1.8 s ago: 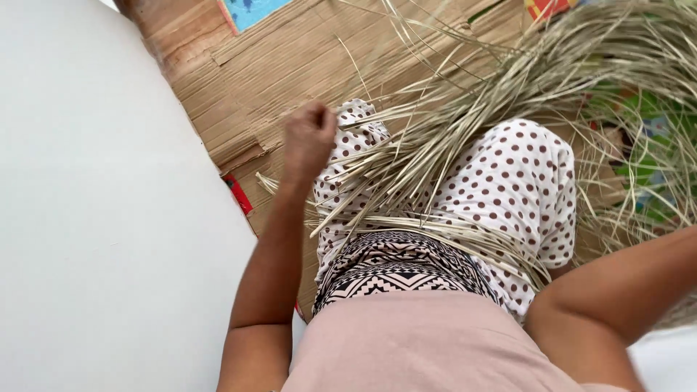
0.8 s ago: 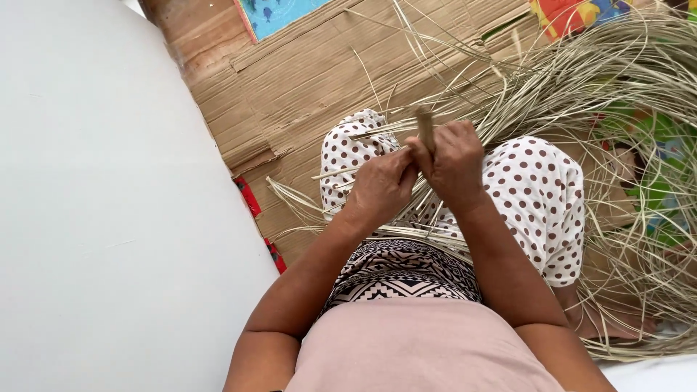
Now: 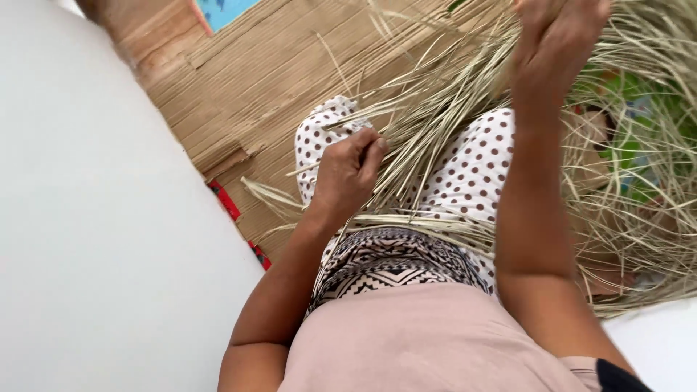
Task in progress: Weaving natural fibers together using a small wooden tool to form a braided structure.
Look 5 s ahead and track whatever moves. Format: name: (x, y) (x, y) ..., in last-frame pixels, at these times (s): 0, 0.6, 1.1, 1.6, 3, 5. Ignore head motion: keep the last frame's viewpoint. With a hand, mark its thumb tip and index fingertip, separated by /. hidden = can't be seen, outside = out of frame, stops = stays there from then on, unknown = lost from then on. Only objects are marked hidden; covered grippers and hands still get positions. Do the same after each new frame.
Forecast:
flat wooden stick tool: (525, 33) (433, 108) outside hidden (416, 124) (484, 67)
small bunch of dried fiber strips: (446, 87) (423, 119) (487, 109) (469, 115) (402, 127) (435, 89)
left hand: (384, 147)/(386, 156) (420, 130)/(425, 143) (431, 190)/(428, 205) (357, 242)/(357, 256) (405, 150)/(400, 157) (376, 116)/(384, 136)
right hand: (532, 3)/(530, 17) (421, 99)/(426, 81) outside/(558, 3) unknown

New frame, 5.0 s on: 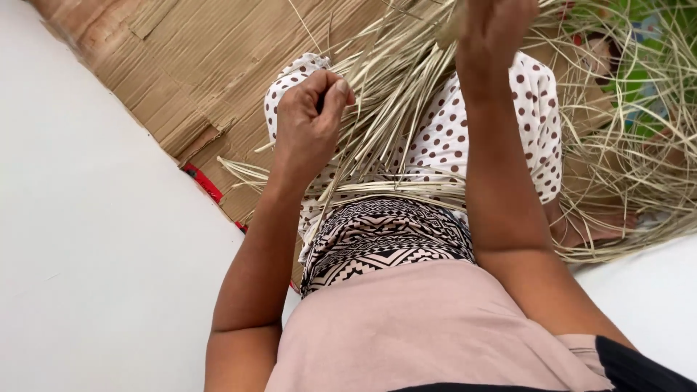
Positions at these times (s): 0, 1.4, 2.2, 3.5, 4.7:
flat wooden stick tool: (457, 11) (429, 77) (384, 107) (432, 81) (423, 70)
small bunch of dried fiber strips: (403, 46) (353, 84) (376, 105) (378, 81) (392, 71)
left hand: (340, 86)/(353, 108) (269, 102)/(276, 99) (365, 108)/(368, 121) (348, 90)/(352, 94) (364, 105)/(364, 117)
right hand: outside (436, 42)/(418, 77) (390, 68)/(378, 110) (411, 75)/(400, 86) (407, 33)/(397, 29)

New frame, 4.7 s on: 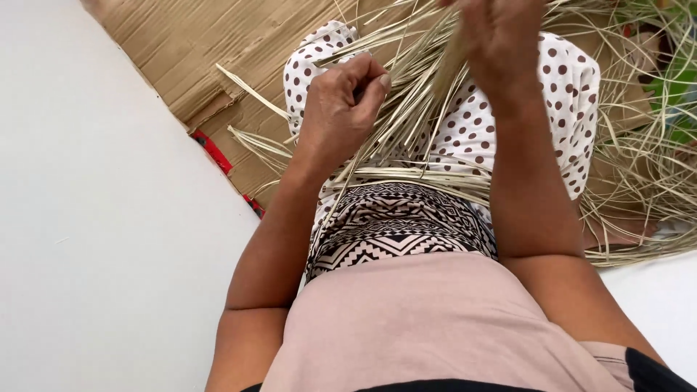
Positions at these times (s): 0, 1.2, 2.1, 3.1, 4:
flat wooden stick tool: (454, 44) (357, 57) (426, 40) (483, 25) (443, 35)
small bunch of dried fiber strips: (419, 44) (365, 76) (368, 81) (419, 50) (413, 65)
left hand: (386, 82)/(385, 95) (362, 80)/(364, 86) (311, 87)/(301, 66) (356, 77)/(356, 89) (396, 91)/(397, 99)
right hand: outside (380, 66)/(363, 100) (438, 15)/(411, 50) (485, 11)/(460, 45) (425, 24)/(437, 58)

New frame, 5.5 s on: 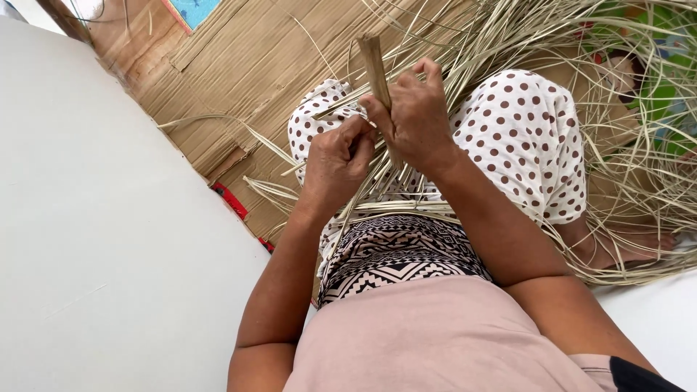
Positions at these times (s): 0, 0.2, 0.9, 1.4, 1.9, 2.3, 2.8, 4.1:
flat wooden stick tool: (381, 93) (414, 48) (360, 113) (412, 109) (381, 103) (388, 110) (429, 110) (463, 41)
small bunch of dried fiber strips: (372, 126) (389, 100) (368, 127) (378, 130) (375, 122) (392, 125) (401, 127) (411, 93)
left hand: (371, 138)/(375, 146) (374, 137)/(374, 149) (364, 126)/(372, 139) (334, 150)/(336, 160) (364, 135)/(365, 109) (391, 136)/(392, 139) (369, 141)/(371, 152) (378, 144)/(382, 152)
right hand: (365, 97)/(380, 117) (402, 36)/(407, 58) (375, 107)/(371, 147) (420, 75)/(404, 120) (389, 91)/(380, 132) (397, 102)/(387, 131) (435, 71)/(423, 118) (442, 33)/(444, 63)

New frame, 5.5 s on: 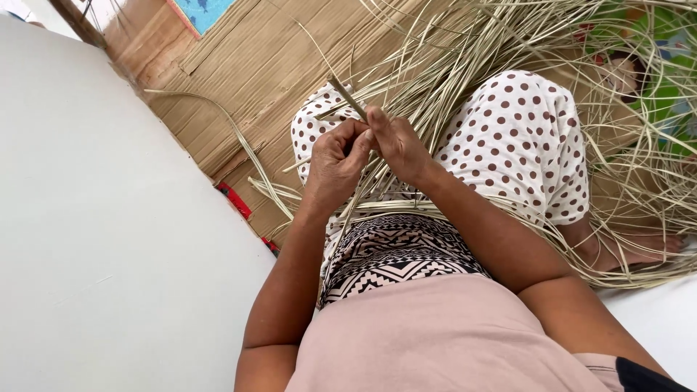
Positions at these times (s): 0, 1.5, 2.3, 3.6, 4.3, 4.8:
flat wooden stick tool: (360, 113) (405, 119) (402, 114) (393, 84) (383, 95) outside
small bunch of dried fiber strips: (370, 131) (395, 133) (384, 127) (378, 121) (371, 104) (404, 67)
left hand: (367, 134)/(375, 146) (375, 140)/(380, 148) (385, 138)/(392, 126) (371, 138)/(376, 144) (376, 117)/(373, 119) (355, 121)/(363, 132)
right hand: (374, 110)/(363, 146) (411, 89)/(398, 127) (382, 117)/(392, 135) (374, 94)/(396, 109) (360, 100)/(375, 111) outside/(449, 17)

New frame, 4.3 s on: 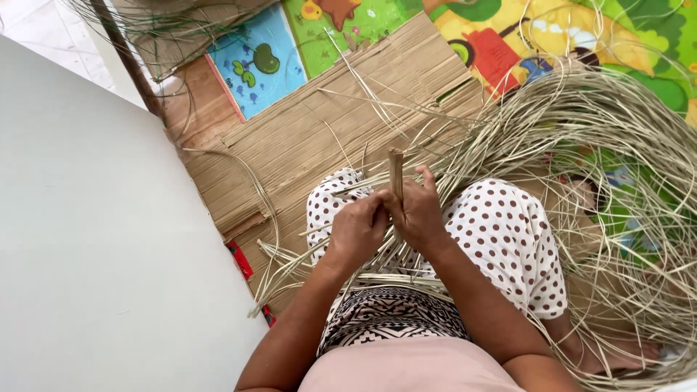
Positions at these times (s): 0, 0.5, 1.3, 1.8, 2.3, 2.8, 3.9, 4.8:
flat wooden stick tool: (397, 191) (468, 127) (366, 197) (421, 195) (380, 197) (393, 196) (463, 176) (403, 200)
small bunch of dried fiber strips: (387, 196) (415, 172) (371, 213) (371, 209) (384, 212) (396, 209) (393, 181) (393, 206)
left hand: (390, 206)/(388, 207) (373, 207)/(378, 217) (374, 217)/(381, 226) (309, 225)/(310, 231) (384, 220)/(380, 216) (400, 220)/(402, 219) (309, 203)/(314, 206) (393, 215)/(399, 213)
right hand: (379, 192)/(389, 201) (447, 129)/(450, 141) (379, 189)/(369, 224) (424, 174)/(407, 199) (389, 192)/(379, 229) (396, 195)/(393, 227) (461, 148)/(446, 170) (390, 201)/(390, 182)

